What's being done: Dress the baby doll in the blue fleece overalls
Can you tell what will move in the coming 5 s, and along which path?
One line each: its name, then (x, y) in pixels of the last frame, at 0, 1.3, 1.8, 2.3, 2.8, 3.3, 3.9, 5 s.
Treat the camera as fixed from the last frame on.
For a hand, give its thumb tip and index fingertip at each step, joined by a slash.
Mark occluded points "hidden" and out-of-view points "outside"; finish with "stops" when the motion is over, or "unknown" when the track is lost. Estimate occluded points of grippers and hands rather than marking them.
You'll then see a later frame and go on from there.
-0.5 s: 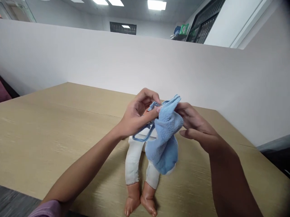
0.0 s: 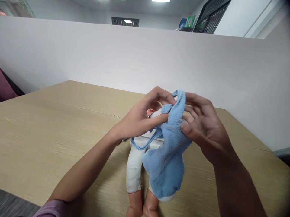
blue fleece overalls: (168, 151) (149, 137) (154, 141) (183, 157) (154, 150) (151, 153) (155, 155) (155, 208)
left hand: (176, 114)/(175, 106) (140, 88)/(154, 92) (142, 95)/(143, 93) (158, 147)/(160, 132) (162, 115)/(163, 111) (159, 148)/(166, 134) (137, 159)/(150, 144) (145, 201)/(139, 195)
right hand: (181, 124)/(184, 95) (175, 123)/(178, 124) unknown

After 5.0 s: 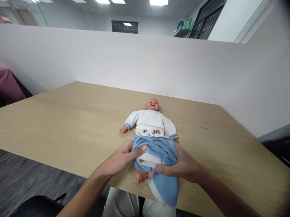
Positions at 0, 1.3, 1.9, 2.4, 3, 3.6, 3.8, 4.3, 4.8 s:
blue fleece overalls: (156, 158) (151, 151) (145, 165) (145, 159) (149, 151) (158, 154) (158, 154) (158, 152) (159, 155)
left hand: (150, 150)/(146, 153) (140, 146)/(140, 143) (133, 166)/(135, 158) (133, 158)/(133, 149) (135, 146)/(136, 137) (157, 145)/(158, 139) (161, 139)/(161, 136) (162, 144)/(165, 146) (161, 149)/(164, 152)
right hand: (163, 176)/(149, 147) (150, 148)/(151, 144) (145, 158)/(144, 151) (146, 160)/(143, 145) (153, 148)/(151, 141) (166, 149)/(161, 138) (164, 152)/(158, 145) (169, 152)/(163, 150) (167, 151)/(162, 148)

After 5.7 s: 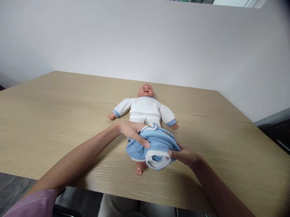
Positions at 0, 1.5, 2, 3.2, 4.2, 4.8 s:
blue fleece overalls: (154, 146) (156, 161) (153, 149) (147, 136) (143, 131) (142, 131)
baby doll in white clothes: (145, 117) (145, 117) (145, 118) (144, 117) (144, 123) (143, 123)
left hand: (149, 153)/(152, 150) (149, 160)/(154, 141) (147, 156)/(157, 138) (135, 124)/(134, 125) (137, 110)/(134, 114) (129, 111)/(131, 113)
right hand: (167, 152)/(154, 140) (160, 171)/(163, 163) (162, 154)/(166, 144) (160, 123)/(160, 124) (155, 114)/(154, 115) (160, 113)/(155, 112)

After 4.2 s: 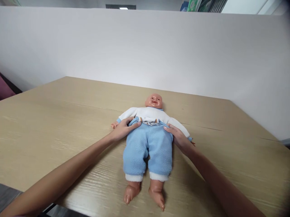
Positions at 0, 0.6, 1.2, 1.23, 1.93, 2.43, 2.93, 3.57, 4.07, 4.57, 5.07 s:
blue fleece overalls: (149, 145) (148, 144) (150, 145) (149, 145) (151, 145) (149, 146) (148, 152) (148, 147) stops
baby doll in white clothes: (150, 136) (149, 136) (151, 136) (150, 136) (151, 136) (150, 137) (150, 142) (149, 139) stops
left hand: (143, 122)/(139, 125) (135, 122)/(136, 123) (136, 126)/(140, 125) (136, 126)/(139, 125) (134, 132)/(132, 129) (134, 131)/(138, 125) (138, 126)/(137, 127) (134, 128)/(131, 130) (137, 125)/(138, 126) (134, 120)/(133, 125) (133, 120)/(132, 119)
right hand: (162, 126)/(161, 126) (169, 126)/(163, 124) (167, 126)/(163, 125) (167, 126)/(163, 125) (170, 138)/(167, 137) (170, 138)/(169, 137) (169, 132)/(168, 133) (167, 135)/(165, 133) (170, 130)/(166, 125) (173, 129)/(168, 134) (150, 109)/(151, 109)

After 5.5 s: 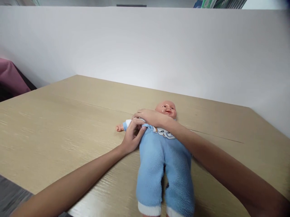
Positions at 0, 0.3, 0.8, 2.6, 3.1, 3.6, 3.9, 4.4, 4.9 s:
left hand: (146, 127)/(146, 126) (146, 128)/(145, 128) (139, 134)/(143, 131) unknown
right hand: (139, 122)/(134, 122) (146, 116)/(142, 111) (152, 117)/(147, 113) (163, 120)/(165, 123) (162, 120)/(162, 122) (164, 119)/(166, 121) (162, 127)/(165, 128) (175, 129)/(177, 129) (201, 155)/(201, 143)

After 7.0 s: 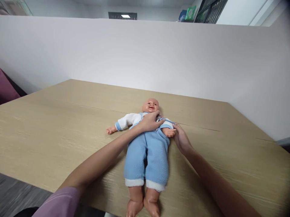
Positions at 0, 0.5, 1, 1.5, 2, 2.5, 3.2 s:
left hand: (165, 120)/(162, 118) (162, 117)/(161, 115) (160, 118)/(159, 115) (161, 117)/(160, 118) (147, 114)/(145, 114) (136, 126)/(134, 129) (133, 124)/(133, 124)
right hand: (171, 123)/(170, 127) (168, 118)/(165, 124) (165, 121)/(164, 122) (185, 136)/(183, 131) (187, 136)/(187, 133) (175, 137)/(173, 131) (168, 134)/(171, 132)

